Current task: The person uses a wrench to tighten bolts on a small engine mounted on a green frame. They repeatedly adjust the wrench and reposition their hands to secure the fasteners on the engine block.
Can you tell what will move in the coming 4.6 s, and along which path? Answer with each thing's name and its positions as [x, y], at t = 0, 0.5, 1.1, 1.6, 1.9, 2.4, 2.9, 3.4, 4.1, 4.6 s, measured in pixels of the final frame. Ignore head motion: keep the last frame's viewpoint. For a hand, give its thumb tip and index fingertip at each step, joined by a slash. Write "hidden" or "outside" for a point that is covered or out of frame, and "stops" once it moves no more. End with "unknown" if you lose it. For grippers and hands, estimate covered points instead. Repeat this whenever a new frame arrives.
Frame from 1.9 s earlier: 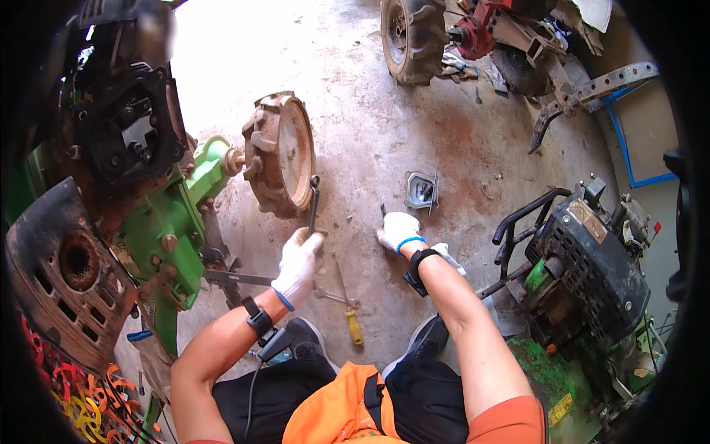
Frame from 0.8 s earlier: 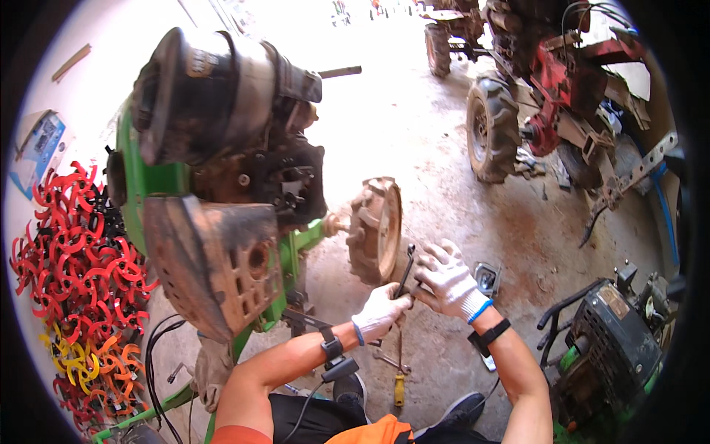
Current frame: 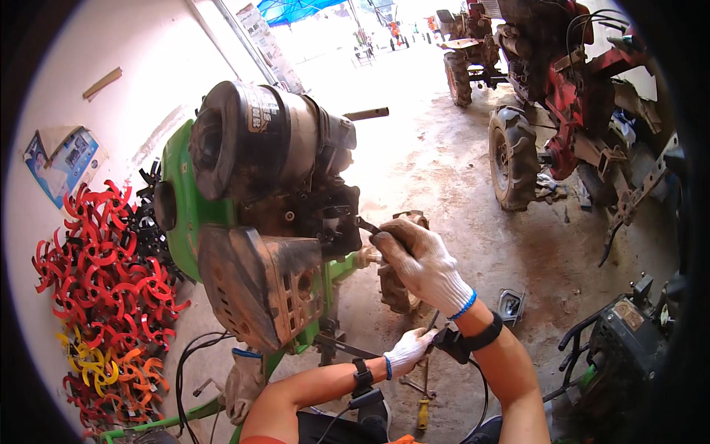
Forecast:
short dark ring wrench: [377, 232] [365, 219] [364, 212] [365, 212] [357, 225] [363, 215] [420, 200] [410, 223] [372, 216] [370, 218]
right hand: [383, 242]/[379, 240] [369, 227]/[370, 218] [366, 214]/[370, 208] [361, 217]/[365, 214] [360, 227]/[358, 226] [365, 219]/[370, 218] [422, 192]/[413, 196] [430, 252]/[409, 220] [381, 216]/[368, 208] [375, 218]/[368, 213]

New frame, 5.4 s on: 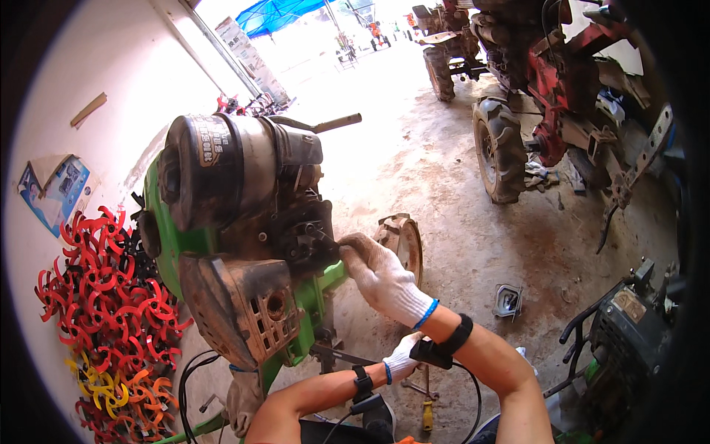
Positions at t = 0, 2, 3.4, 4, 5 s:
long dark ring wrench: hidden [423, 335] [319, 282] [321, 279] [319, 275]
short dark ring wrench: [337, 246] [346, 230] [389, 224] [371, 236] [343, 242]
left hand: [436, 344]/[438, 340] [432, 335]/[433, 344] [315, 291]/[331, 289] stops
right hand: [343, 249]/[339, 244] [346, 232]/[348, 233] [386, 222]/[386, 226] [373, 233]/[371, 232] [347, 247]/[351, 247]

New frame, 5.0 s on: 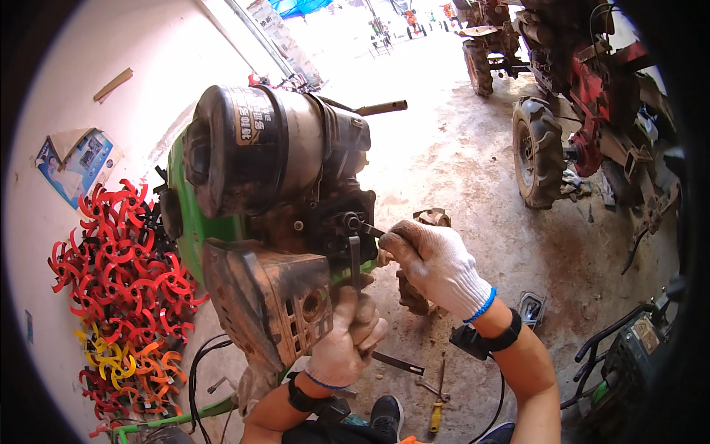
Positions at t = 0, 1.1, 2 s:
long dark ring wrench: [355, 269] [384, 278] [369, 264]
short dark ring wrench: [383, 235] [415, 224] [409, 213]
left hand: [345, 286]/[370, 284] [387, 293]/[401, 282] [378, 267]/[391, 268]
right hand: [387, 242]/[390, 241] [418, 224]/[415, 227] [413, 216]/[406, 218]

